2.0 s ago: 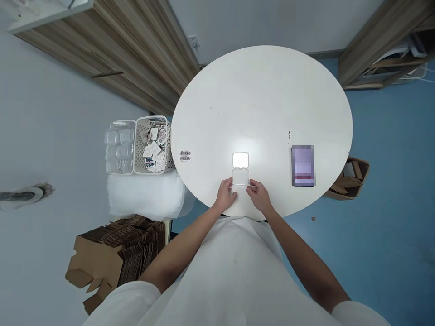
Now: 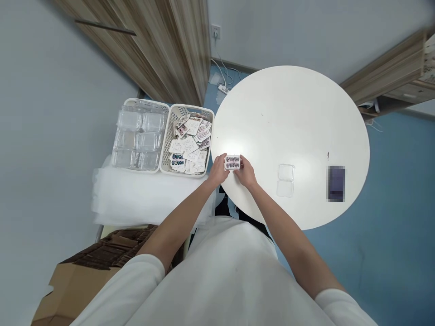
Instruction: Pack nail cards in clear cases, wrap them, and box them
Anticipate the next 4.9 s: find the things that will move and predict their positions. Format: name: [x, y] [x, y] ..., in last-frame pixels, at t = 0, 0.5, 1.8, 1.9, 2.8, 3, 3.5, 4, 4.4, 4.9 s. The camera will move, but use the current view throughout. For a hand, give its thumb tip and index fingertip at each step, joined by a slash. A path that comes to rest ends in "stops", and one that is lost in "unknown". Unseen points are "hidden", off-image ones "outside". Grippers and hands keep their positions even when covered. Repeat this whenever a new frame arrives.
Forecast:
clear hinged plastic case: [285, 181] [285, 181] [285, 181] [285, 181] [285, 181] [286, 180] [285, 183] [289, 196] [291, 207] [296, 211]
white card of dark press-on nails: [232, 163] [258, 185] [283, 188] [283, 187] [284, 187] [285, 187] [284, 190] [287, 202] [289, 214] [293, 219]
left hand: [228, 172]/[227, 155] [251, 191]/[254, 175] [276, 196]/[278, 180] [276, 195]/[278, 180] [277, 195]/[279, 178] [278, 196]/[274, 178] [275, 194]/[274, 183] [277, 200]/[276, 193] [282, 213]/[276, 204] [289, 223]/[280, 207]
right hand: [236, 172]/[240, 156] [262, 193]/[266, 177] [289, 195]/[287, 182] [289, 195]/[287, 182] [290, 195]/[290, 180] [291, 196]/[294, 179] [291, 197]/[290, 183] [296, 209]/[295, 193] [303, 217]/[297, 203] [307, 211]/[301, 197]

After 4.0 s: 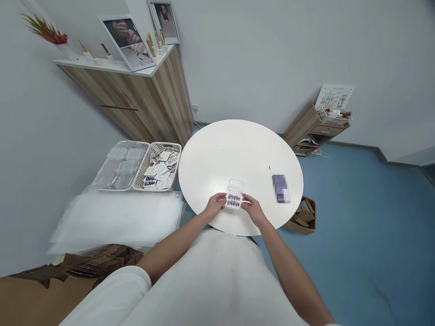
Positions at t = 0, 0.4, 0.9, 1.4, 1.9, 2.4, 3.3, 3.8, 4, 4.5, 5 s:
clear hinged plastic case: [235, 196] [233, 201] [236, 203] [235, 203] [234, 207] [235, 208] [241, 208] [250, 205] [250, 207] [254, 204] [246, 197]
white card of dark press-on nails: [234, 201] [232, 207] [234, 209] [234, 209] [234, 210] [235, 211] [241, 208] [250, 206] [250, 207] [254, 204] [247, 198]
left hand: [226, 201]/[227, 196] [225, 206]/[224, 202] [230, 212]/[226, 203] [226, 208]/[226, 204] [226, 209]/[226, 204] [226, 210]/[227, 205] [237, 215]/[236, 211] [246, 213]/[242, 208] [247, 214]/[238, 204] [254, 218]/[246, 201] [243, 207]/[239, 194]
right hand: [241, 205]/[241, 195] [242, 207]/[241, 200] [242, 200]/[242, 194] [246, 197]/[243, 192] [253, 198]/[244, 198] [251, 206]/[246, 202] [248, 216]/[251, 206] [258, 211]/[257, 202] [257, 213]/[257, 204] [260, 209]/[260, 199] [253, 203]/[253, 192]

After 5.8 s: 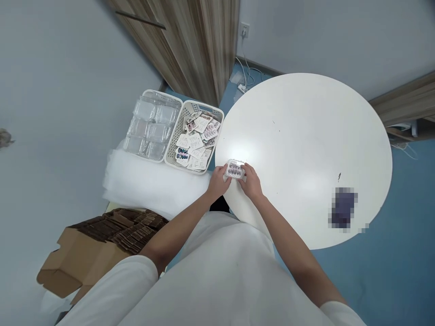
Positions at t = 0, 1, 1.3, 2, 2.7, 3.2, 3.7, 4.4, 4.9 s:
clear hinged plastic case: [235, 169] [230, 160] stops
white card of dark press-on nails: [235, 169] [230, 160] stops
left hand: [230, 177]/[229, 164] [228, 174]/[224, 161] [228, 174]/[224, 161] [227, 178]/[221, 162] [224, 222]/[217, 211] [186, 242]/[180, 229] [179, 214]/[170, 201] [168, 186]/[174, 187] [170, 187]/[172, 190]
right hand: [239, 179]/[240, 165] [231, 172]/[236, 162] [231, 172]/[237, 162] [235, 186]/[242, 172] [258, 224]/[255, 212] [209, 227]/[207, 215] [186, 214]/[183, 200] [176, 199]/[166, 191] [176, 192]/[170, 187]

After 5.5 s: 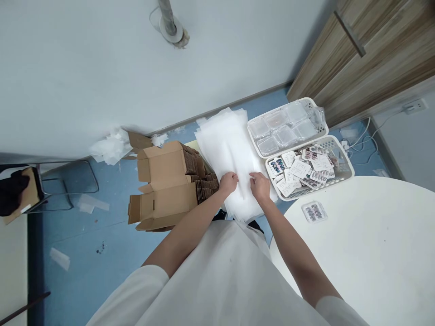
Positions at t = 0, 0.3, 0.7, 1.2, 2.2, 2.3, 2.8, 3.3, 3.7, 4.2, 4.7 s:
white card of dark press-on nails: [314, 212] [314, 212] [314, 212] [314, 212] [314, 212] [314, 212] [314, 212] [314, 212] [314, 212] [314, 212] [317, 242]
white foam wrapping sheet: [236, 166] [239, 174] [253, 182] [297, 236] [314, 271] [312, 271] [312, 278] stops
left hand: [236, 176]/[238, 179] [241, 180]/[237, 173] [241, 197]/[237, 182] [273, 241]/[275, 222] [303, 269]/[306, 251] [303, 269]/[307, 252] [303, 276]/[312, 267] [295, 284]/[306, 277] [296, 287]/[309, 282] [303, 230]/[306, 213] [300, 213]/[305, 202]
right hand: [253, 180]/[249, 174] [257, 182]/[249, 172] [268, 212]/[266, 193] [302, 302]/[313, 289] [313, 320]/[324, 309] [312, 318]/[323, 308] [314, 322]/[324, 314] [307, 311]/[317, 301] [310, 314]/[320, 305] [306, 259]/[315, 250] [308, 228]/[316, 220]

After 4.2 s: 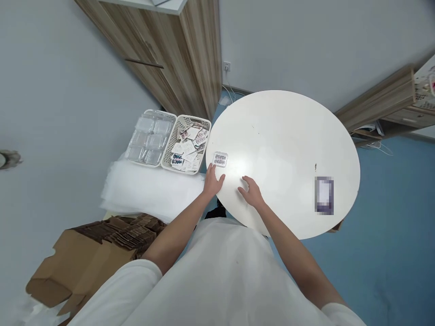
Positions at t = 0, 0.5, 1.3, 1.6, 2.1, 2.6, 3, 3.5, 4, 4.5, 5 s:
clear hinged plastic case: [220, 159] [220, 159] [267, 193] [272, 206] [267, 205] [266, 203] [266, 211] [269, 216] hidden hidden hidden
white card of dark press-on nails: [220, 159] [238, 172] [269, 194] [273, 206] [267, 206] [266, 204] [267, 211] [269, 216] hidden hidden hidden
white foam wrapping sheet: [264, 188] [264, 188] [264, 188] [264, 188] [264, 188] [269, 190] [268, 194] [269, 196] [269, 193] [266, 192] [266, 192]
left hand: [223, 176]/[216, 165] [216, 169]/[214, 159] [258, 199]/[261, 193] [264, 212]/[267, 206] [258, 216]/[264, 208] [259, 219]/[263, 210] [260, 218]/[262, 213] [264, 222]/[264, 216] [268, 207]/[265, 206] [261, 202]/[258, 200] [262, 203]/[267, 197]
right hand: [240, 188]/[242, 177] [219, 171]/[225, 162] [275, 207]/[273, 198] [279, 219]/[275, 210] [271, 220]/[271, 206] [271, 215]/[269, 208] [269, 223]/[269, 210] [279, 226]/[274, 216] [283, 212]/[277, 211] [280, 207]/[276, 206] [272, 218]/[270, 211]

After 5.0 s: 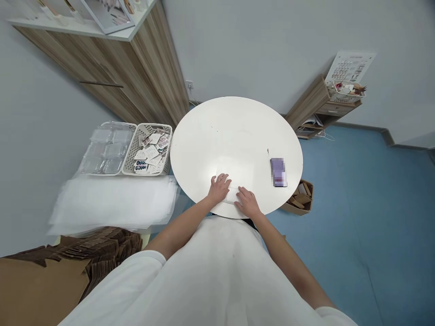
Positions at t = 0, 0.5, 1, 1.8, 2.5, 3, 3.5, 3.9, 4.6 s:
white foam wrapping sheet: [233, 182] [230, 187] [231, 185] [229, 183] [232, 184] [232, 187] [230, 187] [224, 186] [224, 184]
left hand: [228, 190]/[232, 183] [229, 210]/[232, 199] [230, 199]/[230, 193] [216, 187]/[214, 184] [230, 204]/[236, 191] [232, 209]/[239, 196] [228, 209]/[236, 197] [214, 196]/[208, 186] [222, 197]/[223, 197]
right hand: [239, 202]/[237, 196] [238, 210]/[234, 200] [237, 199]/[234, 195] [244, 185]/[244, 180] [243, 188]/[248, 185] [246, 192]/[245, 193] [238, 196]/[239, 188] [230, 198]/[232, 187] [224, 200]/[225, 189]

